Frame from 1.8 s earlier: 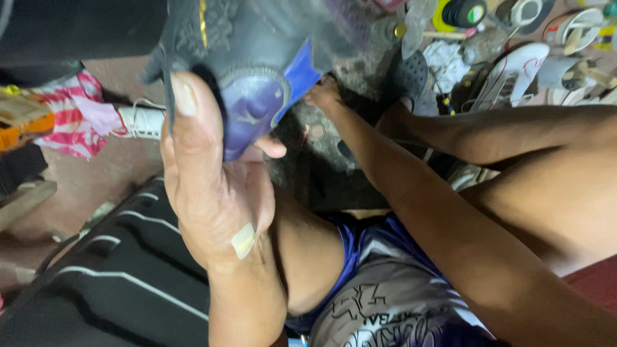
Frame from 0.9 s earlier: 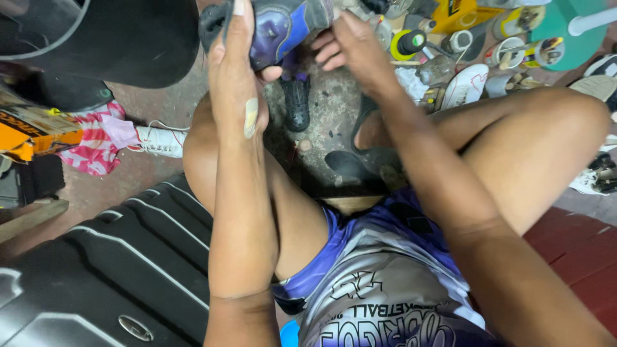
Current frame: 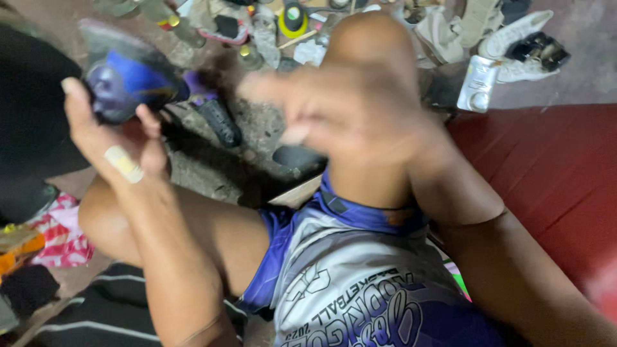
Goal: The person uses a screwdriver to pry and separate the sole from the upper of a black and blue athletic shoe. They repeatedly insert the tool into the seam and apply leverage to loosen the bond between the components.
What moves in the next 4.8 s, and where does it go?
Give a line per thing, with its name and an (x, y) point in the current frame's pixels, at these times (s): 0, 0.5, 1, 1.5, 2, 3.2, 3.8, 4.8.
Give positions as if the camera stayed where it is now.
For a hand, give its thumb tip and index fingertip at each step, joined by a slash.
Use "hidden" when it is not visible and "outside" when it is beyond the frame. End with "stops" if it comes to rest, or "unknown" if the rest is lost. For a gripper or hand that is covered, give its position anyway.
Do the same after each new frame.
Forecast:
black and blue athletic shoe: (130, 75) (165, 113) (186, 98) (190, 95) (197, 100) (205, 100) (200, 106) (198, 116)
left hand: (66, 90)/(90, 87) (144, 109)/(146, 109) (170, 97)/(170, 95) (177, 92)/(178, 93) (193, 101)/(195, 105) (211, 105)/(213, 116) (195, 100)/(197, 107) (199, 109)/(199, 116)
right hand: (308, 136)/(281, 103) (392, 62)/(383, 62) (373, 137)/(395, 127) (382, 132)/(400, 119) (382, 111)/(393, 113) (350, 135)/(348, 139) (355, 152)/(357, 161) (330, 104)/(328, 90)

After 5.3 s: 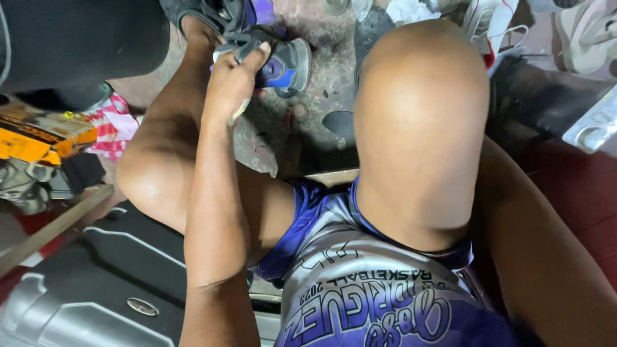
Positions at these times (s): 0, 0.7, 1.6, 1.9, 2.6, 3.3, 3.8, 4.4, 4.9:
black and blue athletic shoe: (273, 64) (247, 111) (309, 117) (315, 110) (318, 85) (327, 89) (323, 96) (318, 95) (324, 94)
yellow and black screwdriver: hidden (513, 22) (358, 124) (347, 118) (353, 106) (350, 101) (344, 104) (346, 117) (345, 101)
left hand: (266, 45)/(269, 65) (243, 100)/(244, 106) (302, 101)/(295, 117) (324, 88)/(322, 98) (313, 57)/(310, 77) (324, 63)/(325, 72) (334, 74)/(330, 89) (315, 71)/(318, 79) (320, 69)/(321, 81)
right hand: (426, 78)/(430, 71) (499, 42)/(485, 29) (360, 139)/(359, 113) (347, 129)/(353, 112) (356, 118)/(359, 109) (355, 123)/(352, 105) (344, 120)/(343, 123) (349, 128)/(346, 107) (350, 117)/(348, 110)

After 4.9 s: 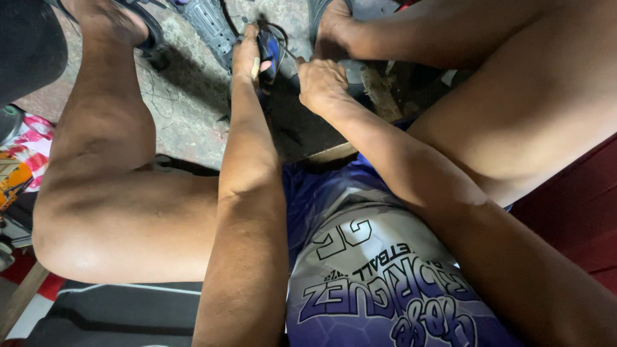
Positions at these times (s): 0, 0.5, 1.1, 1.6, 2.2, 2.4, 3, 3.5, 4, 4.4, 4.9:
black and blue athletic shoe: (268, 53) (275, 47) (266, 55) (270, 51) (267, 59) (254, 46) (259, 51) (266, 51) (263, 50) (258, 52) (268, 62)
yellow and black screwdriver: (295, 59) (300, 55) (293, 60) (293, 60) (293, 71) (295, 57) (281, 59) (286, 61) (287, 59) (279, 52) (279, 56)
left hand: (253, 24)/(259, 37) (262, 18)/(266, 28) (245, 30)/(259, 37) (254, 23)/(263, 34) (262, 28)/(267, 39) (271, 21)/(262, 28) (251, 25)/(249, 42) (265, 21)/(259, 39) (264, 30)/(258, 35) (234, 25)/(243, 26) (250, 24)/(256, 33)
right hand: (307, 77)/(303, 69) (311, 77)/(308, 66) (309, 85)/(300, 63) (309, 85)/(300, 60) (297, 80)/(293, 66) (303, 68)/(293, 68) (296, 87)/(290, 59) (297, 87)/(293, 63) (298, 91)/(293, 67) (295, 79)/(282, 48) (296, 73)/(275, 41)

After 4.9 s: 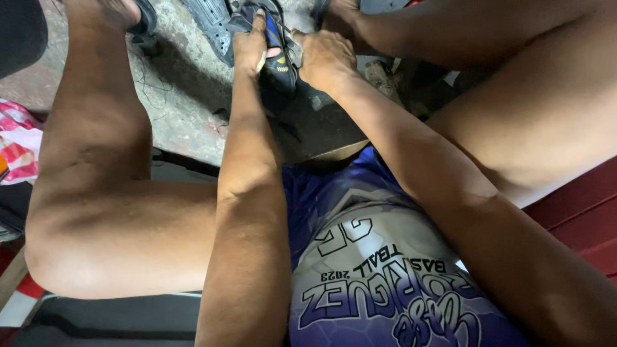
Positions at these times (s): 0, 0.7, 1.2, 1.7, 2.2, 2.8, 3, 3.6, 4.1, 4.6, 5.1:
black and blue athletic shoe: (276, 50) (282, 56) (282, 44) (279, 47) (283, 49) (282, 39) (278, 39) (282, 42) (284, 49) (285, 45) (288, 43)
yellow and black screwdriver: (293, 43) (299, 47) (303, 51) (296, 42) (299, 42) (305, 66) (303, 39) (297, 35) (302, 51) (301, 37) (313, 57)
left hand: (261, 8)/(265, 19) (271, 14)/(275, 22) (278, 11)/(279, 10) (260, 8)/(263, 10) (266, 7)/(268, 13) outside/(270, 6) outside/(266, 9) outside/(275, 13) (264, 7)/(276, 18) outside/(275, 13) (273, 2)/(280, 13)
right hand: (309, 62)/(290, 27) (317, 69)/(304, 39) (303, 60)/(300, 41) (313, 58)/(293, 26) (314, 53)/(303, 26) (295, 58)/(289, 34) (304, 48)/(293, 17) (311, 51)/(301, 25) (308, 60)/(301, 33) (317, 56)/(299, 21) (303, 39)/(299, 35)

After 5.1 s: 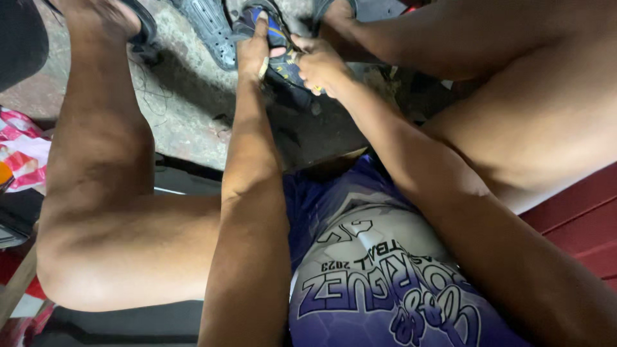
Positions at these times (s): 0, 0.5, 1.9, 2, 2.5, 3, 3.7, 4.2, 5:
black and blue athletic shoe: (280, 56) (276, 52) (273, 67) (274, 68) (274, 71) (269, 66) (274, 66) (259, 56) (237, 67)
yellow and black screwdriver: (305, 69) (293, 50) (287, 65) (287, 65) (311, 84) (282, 63) (297, 96) (285, 64) (290, 81)
left hand: (262, 18)/(270, 27) (263, 14)/(271, 29) (253, 28)/(262, 41) (254, 28)/(265, 46) (261, 38)/(268, 59) (249, 32)/(260, 40) (260, 36)/(269, 64) (268, 31)/(256, 33) (263, 38)/(243, 50)
right hand: (294, 53)/(289, 48) (303, 72)/(291, 36) (298, 82)/(285, 51) (303, 82)/(287, 51) (294, 65)/(285, 57) (300, 78)/(280, 50) (285, 68)/(278, 57) (303, 81)/(287, 47) (304, 107)/(294, 76)

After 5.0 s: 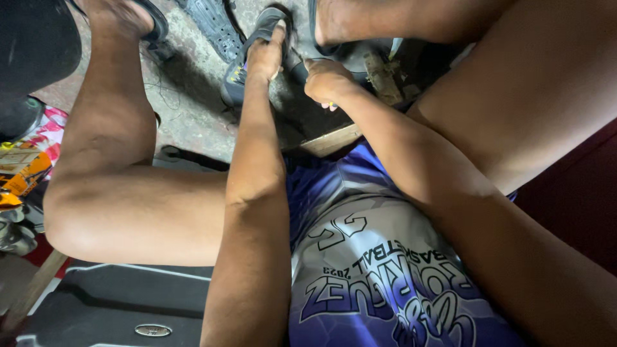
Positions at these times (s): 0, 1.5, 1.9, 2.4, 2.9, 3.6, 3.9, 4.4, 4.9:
black and blue athletic shoe: (255, 53) (259, 51) (263, 76) (220, 73) (224, 75) (204, 111) (202, 117) (208, 114) (202, 119)
yellow and black screwdriver: (303, 61) (301, 53) (304, 75) (298, 82) (302, 71) (259, 94) (272, 95) (277, 73) (257, 89)
left hand: (279, 22)/(262, 38) (264, 7)/(269, 26) (265, 57)/(277, 62) (249, 61)/(256, 69) (272, 60)/(264, 70) (216, 97)/(224, 110) (212, 97)/(224, 111) (224, 90)/(233, 105) (214, 100)/(220, 111)
right hand: (316, 86)/(307, 57) (300, 61)/(297, 38) (320, 92)/(301, 69) (307, 92)/(289, 71) (314, 90)/(307, 68) (256, 98)/(243, 84) (271, 93)/(261, 83) (278, 76)/(271, 63) (258, 91)/(256, 83)

